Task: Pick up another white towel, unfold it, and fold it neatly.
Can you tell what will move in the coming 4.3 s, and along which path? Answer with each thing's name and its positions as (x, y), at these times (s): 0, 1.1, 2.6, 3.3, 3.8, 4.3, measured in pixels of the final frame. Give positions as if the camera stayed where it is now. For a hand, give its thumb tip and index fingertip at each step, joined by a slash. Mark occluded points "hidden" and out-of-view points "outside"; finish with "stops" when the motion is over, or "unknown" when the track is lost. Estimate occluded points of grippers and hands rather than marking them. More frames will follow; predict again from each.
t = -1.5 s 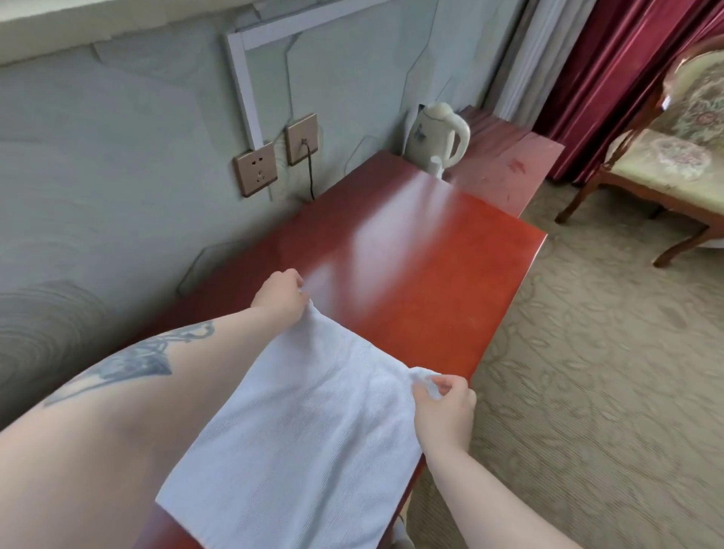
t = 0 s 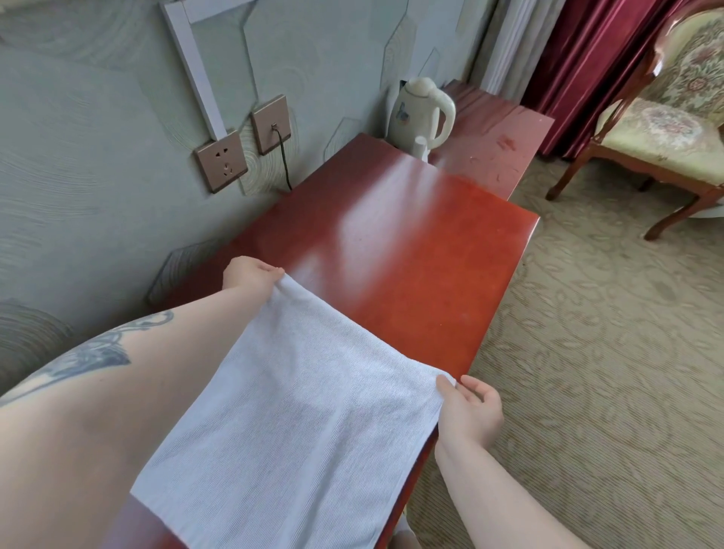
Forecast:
small white square towel: (296, 413) (287, 417) (337, 445) (445, 496) (435, 522) (301, 440)
left hand: (279, 269)/(277, 271) (331, 491)/(329, 484) outside outside outside (64, 476)/(75, 468)
right hand: (441, 375)/(462, 378) (418, 390)/(416, 360) (464, 375)/(462, 377) (513, 334)/(503, 313) (501, 261)/(468, 235) (318, 249)/(308, 253)

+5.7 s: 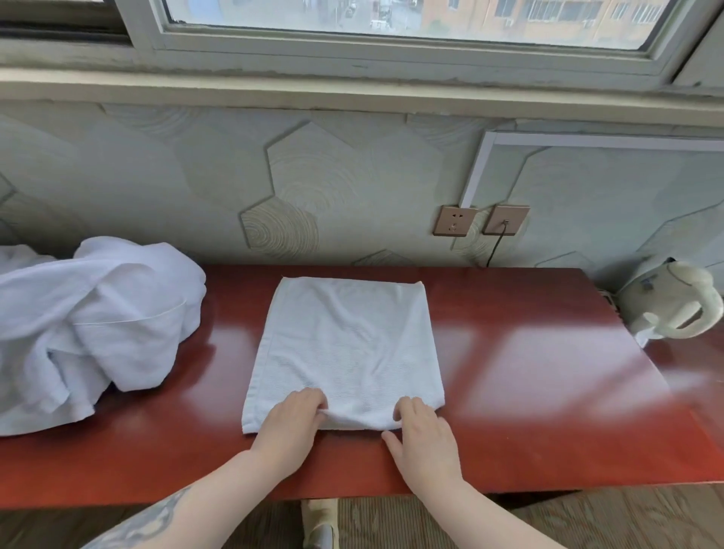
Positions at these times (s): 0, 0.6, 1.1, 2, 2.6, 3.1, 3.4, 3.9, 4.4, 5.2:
small white square towel: (347, 351) (348, 348) (351, 367) (350, 369) (346, 387) (346, 393) (341, 389) (338, 380) (330, 379) (333, 369)
left hand: (323, 406)/(324, 410) (294, 446)/(293, 428) (277, 410)/(270, 413) (260, 417)/(247, 427) (235, 453)/(232, 454) (242, 483)/(234, 462) (256, 387)/(256, 377) (272, 314)/(270, 310) (263, 305)/(259, 309) (355, 337)/(364, 331)
right hand: (381, 447)/(397, 426) (428, 389)/(438, 393) (441, 426)/(458, 413) (424, 465)/(420, 459) (446, 471)/(434, 466) (402, 486)/(383, 460) (373, 488)/(348, 459) (254, 443)/(268, 427) (225, 485)/(248, 469) (299, 412)/(308, 396)

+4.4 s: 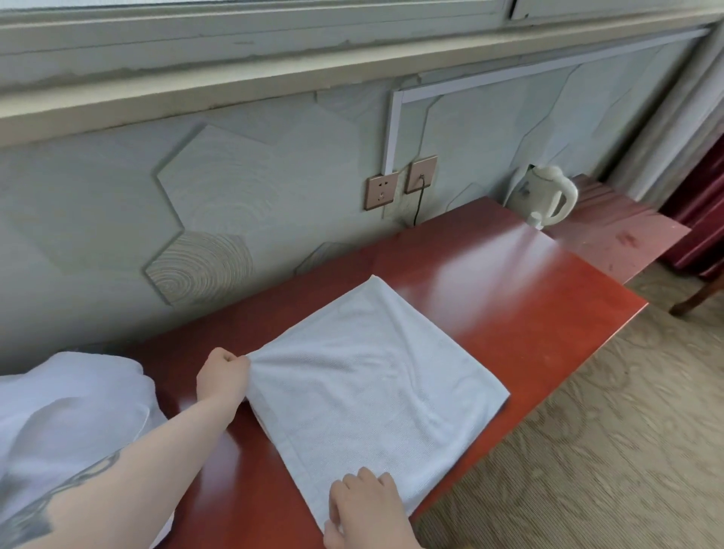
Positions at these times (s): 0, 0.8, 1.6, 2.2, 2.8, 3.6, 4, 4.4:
left hand: (241, 361)/(239, 367) (360, 342)/(361, 331) (316, 302)/(309, 308) (367, 318)/(369, 305) (398, 320)/(392, 291) (319, 336)/(307, 309) (350, 394)/(339, 361) (364, 484)/(328, 424)
right hand: outside/(346, 539) (363, 448)/(358, 426) (431, 365)/(431, 343) (384, 393)/(387, 361) (392, 367)/(407, 329) (445, 362)/(454, 340) (401, 398)/(395, 368) (419, 404)/(420, 380)

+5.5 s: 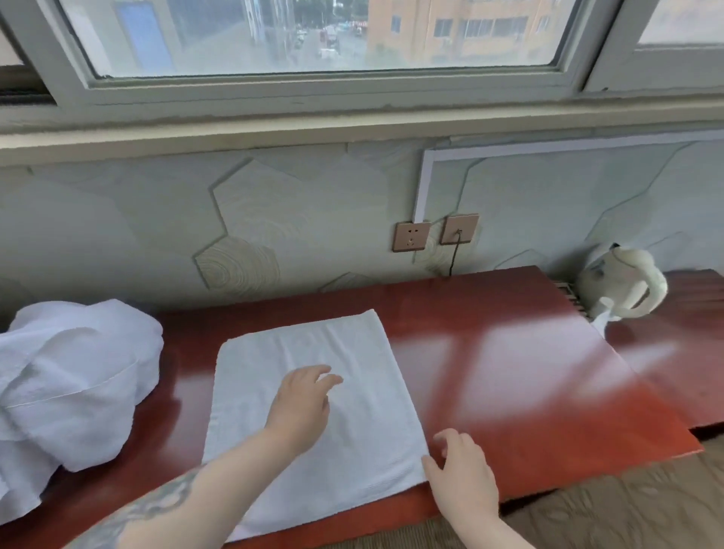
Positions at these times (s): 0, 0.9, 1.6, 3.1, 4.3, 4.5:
small white square towel: (320, 417) (315, 400) (264, 416) (287, 418) (310, 401) (310, 401)
left hand: (316, 396)/(338, 378) (372, 299)/(379, 305) (241, 306)/(251, 315) (267, 381)/(273, 352) (253, 410)/(245, 384) (261, 413)/(255, 391)
right hand: (424, 448)/(429, 436) (423, 452)/(418, 459) (201, 523)/(209, 514) (357, 479)/(337, 429) (356, 376)/(365, 358) (271, 417)/(270, 397)

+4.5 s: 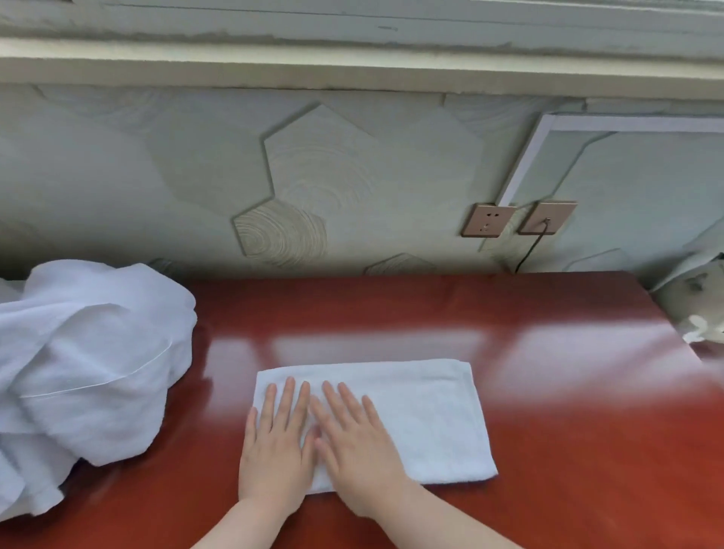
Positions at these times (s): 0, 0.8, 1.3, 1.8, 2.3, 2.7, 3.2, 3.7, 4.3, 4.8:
small white square towel: (373, 421) (366, 425) (373, 425) (378, 431) (381, 429) (383, 421) (367, 413) outside hidden outside
left hand: (307, 423)/(297, 391) (266, 400)/(255, 385) (295, 400)/(285, 392) (284, 458)/(288, 457) (332, 441)/(318, 434) (331, 429)/(328, 416) (296, 418)/(302, 395) outside unknown
right hand: (320, 433)/(316, 404) (457, 422)/(485, 408) (450, 421)/(460, 414) (468, 421)/(479, 441) (469, 417)/(463, 414) (457, 408)/(449, 395) (439, 384)/(421, 370) (21, 442)/(43, 374) unknown

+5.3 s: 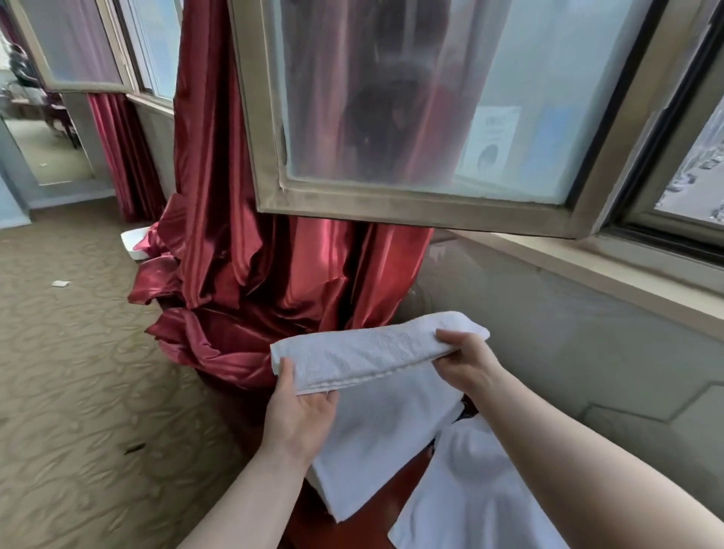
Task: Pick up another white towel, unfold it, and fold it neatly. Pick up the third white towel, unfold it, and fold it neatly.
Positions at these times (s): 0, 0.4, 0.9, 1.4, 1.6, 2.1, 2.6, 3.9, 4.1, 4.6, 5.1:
small white square towel: (373, 352) (360, 390) (361, 402) (360, 405) (375, 394) (375, 394) (375, 394) hidden hidden hidden hidden
left hand: (290, 358)/(320, 347) (321, 422)/(332, 422) (319, 443)/(328, 446) (314, 467)/(311, 453) (341, 414)/(327, 376) (354, 435)/(326, 422) outside/(545, 483) outside unknown
right hand: (434, 337)/(428, 335) (417, 381)/(420, 382) (425, 381)/(428, 381) (441, 370)/(454, 362) (407, 381)/(409, 350) (405, 379)/(423, 354) outside/(595, 530) unknown

